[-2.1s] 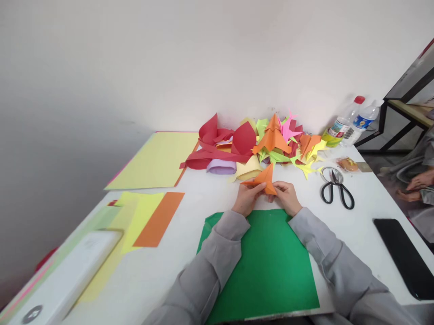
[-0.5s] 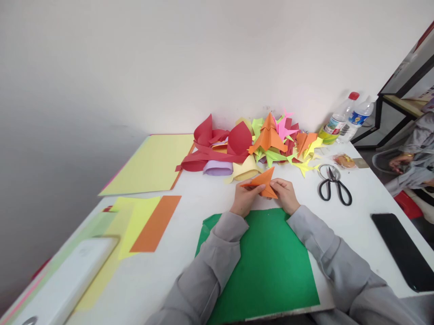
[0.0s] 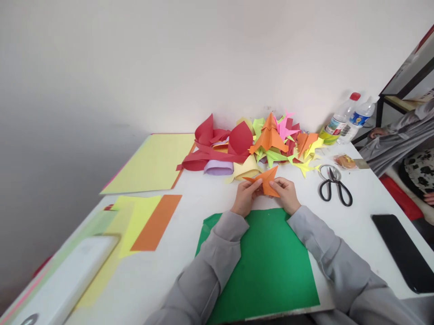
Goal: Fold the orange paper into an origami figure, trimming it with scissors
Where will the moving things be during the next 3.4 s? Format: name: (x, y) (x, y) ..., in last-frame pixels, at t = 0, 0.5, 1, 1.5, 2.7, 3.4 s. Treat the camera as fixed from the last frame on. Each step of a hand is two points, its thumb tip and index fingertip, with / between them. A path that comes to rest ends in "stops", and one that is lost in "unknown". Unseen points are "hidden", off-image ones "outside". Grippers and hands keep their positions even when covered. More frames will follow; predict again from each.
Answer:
right hand: (269, 182)/(271, 186) (271, 182)/(274, 188) (272, 180)/(275, 181) (268, 186)/(265, 184) (266, 187)/(277, 180) (266, 190)/(267, 191)

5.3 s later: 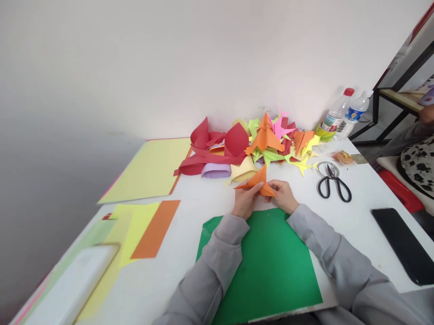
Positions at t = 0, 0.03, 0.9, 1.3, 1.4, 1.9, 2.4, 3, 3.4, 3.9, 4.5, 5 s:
right hand: (262, 187)/(264, 192) (262, 187)/(263, 192) (267, 184)/(266, 192) (267, 185)/(268, 189) (267, 185)/(269, 189) (267, 185)/(269, 190) (269, 183)/(270, 187) (271, 180)/(273, 185) (271, 180)/(272, 184) (266, 185)/(266, 190) (267, 182)/(267, 184) (268, 180)/(273, 187)

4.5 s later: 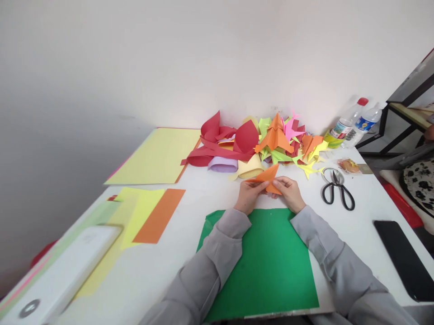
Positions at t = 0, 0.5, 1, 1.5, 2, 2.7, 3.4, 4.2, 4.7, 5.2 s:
partly folded orange origami paper: (268, 177) (272, 178) (272, 178) (269, 179) (268, 176) (266, 176) (269, 181) (271, 199) (272, 203) (261, 189)
left hand: (270, 183)/(268, 181) (275, 188)/(269, 187) (272, 185)/(270, 186) (268, 182)/(267, 184) (270, 183)/(265, 185) (270, 184)/(268, 182) (258, 176)/(267, 179) (267, 189)/(273, 194) (276, 199)/(278, 201) (264, 184)/(267, 186)
right hand: (273, 182)/(272, 184) (274, 181)/(278, 188) (273, 183)/(276, 190) (270, 184)/(270, 190) (270, 186)/(270, 187) (271, 184)/(273, 190) (278, 185)/(282, 187) (275, 190)/(278, 193) (274, 188)/(275, 192) (276, 188)/(273, 185)

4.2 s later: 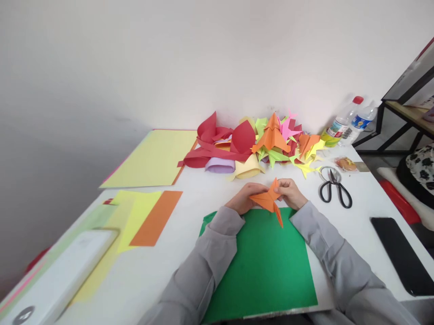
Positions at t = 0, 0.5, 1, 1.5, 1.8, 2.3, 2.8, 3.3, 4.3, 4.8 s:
partly folded orange origami paper: (269, 199) (270, 202) (259, 189) stops
left hand: (265, 188)/(271, 193) (274, 198)/(276, 200) (262, 184)/(265, 186) (267, 188)/(268, 188) (267, 189)/(266, 190) (267, 187)/(266, 190) (266, 186)/(266, 189) (267, 184)/(267, 186) (266, 186)/(266, 184) (265, 188)/(266, 188)
right hand: (273, 190)/(276, 192) (271, 187)/(273, 192) (274, 187)/(271, 184) (272, 189)/(270, 188) (271, 189)/(271, 191) (270, 188)/(270, 193) (271, 184)/(270, 190) (273, 184)/(271, 181) (273, 185)/(270, 183) (272, 185)/(269, 185)

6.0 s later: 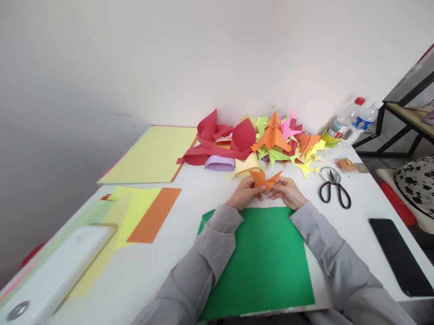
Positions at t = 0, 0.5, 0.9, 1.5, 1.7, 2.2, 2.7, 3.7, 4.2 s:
left hand: (269, 188)/(268, 187) (270, 187)/(269, 188) (270, 186)/(269, 188) (270, 185)/(270, 186) (269, 185)/(268, 186) (266, 181)/(265, 184) (263, 179)/(264, 184) (266, 180)/(266, 185) (267, 182)/(267, 186)

